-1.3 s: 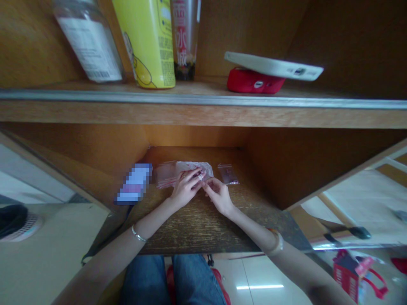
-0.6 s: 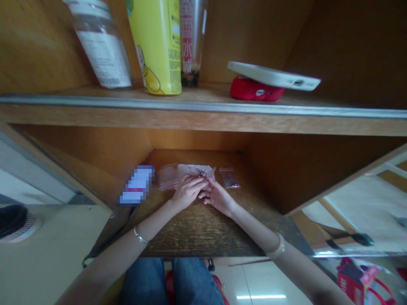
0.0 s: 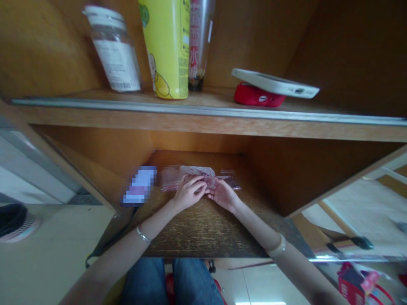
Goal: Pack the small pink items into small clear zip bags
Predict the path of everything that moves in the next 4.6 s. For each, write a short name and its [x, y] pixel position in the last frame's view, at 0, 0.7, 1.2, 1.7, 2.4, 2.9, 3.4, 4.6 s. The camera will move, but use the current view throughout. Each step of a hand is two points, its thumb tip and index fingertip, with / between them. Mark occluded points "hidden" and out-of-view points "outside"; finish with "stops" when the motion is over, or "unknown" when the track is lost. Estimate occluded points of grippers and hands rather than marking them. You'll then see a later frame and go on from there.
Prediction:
small clear zip bag: [211, 181] [207, 176] [209, 176] [205, 173] [200, 170] [203, 166] stops
left hand: [204, 187]/[207, 186] [198, 186]/[198, 175] [204, 190]/[204, 187] [205, 189]/[208, 173] [197, 178]/[192, 162] [196, 177]/[186, 161] [199, 179]/[197, 173] [195, 177]/[196, 178]
right hand: [214, 179]/[207, 180] [200, 182]/[200, 180] [201, 182]/[204, 177] [201, 183]/[204, 175] [201, 181]/[204, 172] [206, 176]/[205, 173] [208, 175]/[208, 172] [209, 175]/[208, 176]

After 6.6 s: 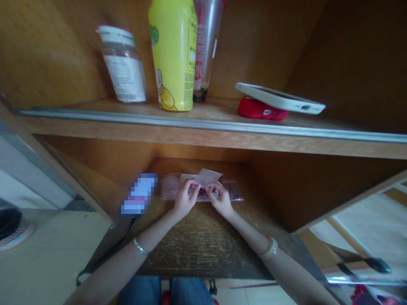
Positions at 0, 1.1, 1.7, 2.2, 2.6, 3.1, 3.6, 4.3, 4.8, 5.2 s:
small clear zip bag: [208, 177] [209, 179] [209, 179] [213, 182] [212, 183] [209, 182] [201, 174] [171, 181] [168, 183] [169, 185]
left hand: [198, 187]/[197, 185] [201, 188]/[201, 189] [199, 187]/[200, 189] [202, 188]/[204, 191] [201, 189]/[203, 192] [200, 188]/[200, 191] [194, 184]/[192, 191] [185, 183]/[188, 178] [180, 180]/[179, 176] [195, 188]/[198, 184]
right hand: [207, 188]/[205, 190] [206, 189]/[204, 190] [204, 190]/[204, 190] [204, 190]/[203, 191] [203, 192]/[205, 199] [203, 191]/[213, 203] [207, 186]/[207, 194] [186, 188]/[184, 191] [184, 193]/[182, 191] [217, 187]/[218, 185]

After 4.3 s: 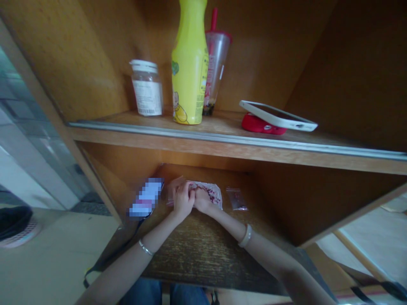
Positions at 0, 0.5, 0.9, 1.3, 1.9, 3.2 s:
small clear zip bag: [237, 199] [237, 199] [234, 197] [231, 195] [206, 201] [204, 200]
left hand: [190, 189]/[194, 184] [185, 186]/[184, 183] [199, 195]/[203, 190] [207, 201]/[211, 196] [200, 192]/[203, 190] [199, 196]/[201, 192]
right hand: [191, 194]/[188, 198] [188, 199]/[187, 197] [221, 195]/[222, 194] [231, 190]/[230, 194] [211, 196]/[207, 199] [205, 202]/[202, 204]

